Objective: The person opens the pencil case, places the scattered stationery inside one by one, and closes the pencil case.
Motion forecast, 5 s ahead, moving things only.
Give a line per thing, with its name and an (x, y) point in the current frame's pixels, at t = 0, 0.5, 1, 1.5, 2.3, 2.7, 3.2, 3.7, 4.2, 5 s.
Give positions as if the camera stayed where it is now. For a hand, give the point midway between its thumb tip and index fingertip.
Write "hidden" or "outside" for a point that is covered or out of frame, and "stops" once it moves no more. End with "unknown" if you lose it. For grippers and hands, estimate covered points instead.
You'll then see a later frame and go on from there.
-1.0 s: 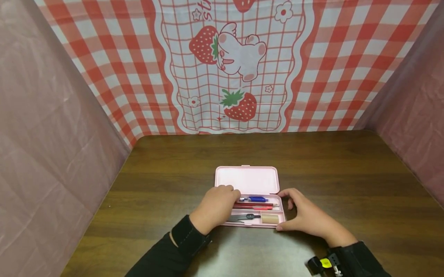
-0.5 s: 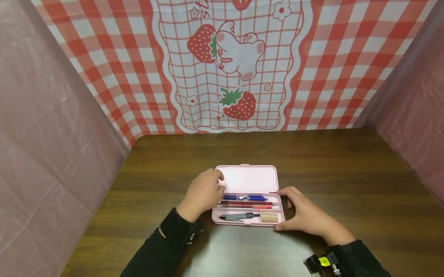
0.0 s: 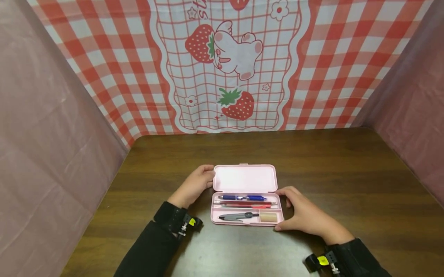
pink pencil case: (246, 195) (246, 195) (246, 195) (247, 198) (247, 207) stops
left hand: (219, 168) (224, 166) (225, 163) (230, 171) (250, 199) (252, 206) (249, 208) (247, 219) (248, 223) (244, 219)

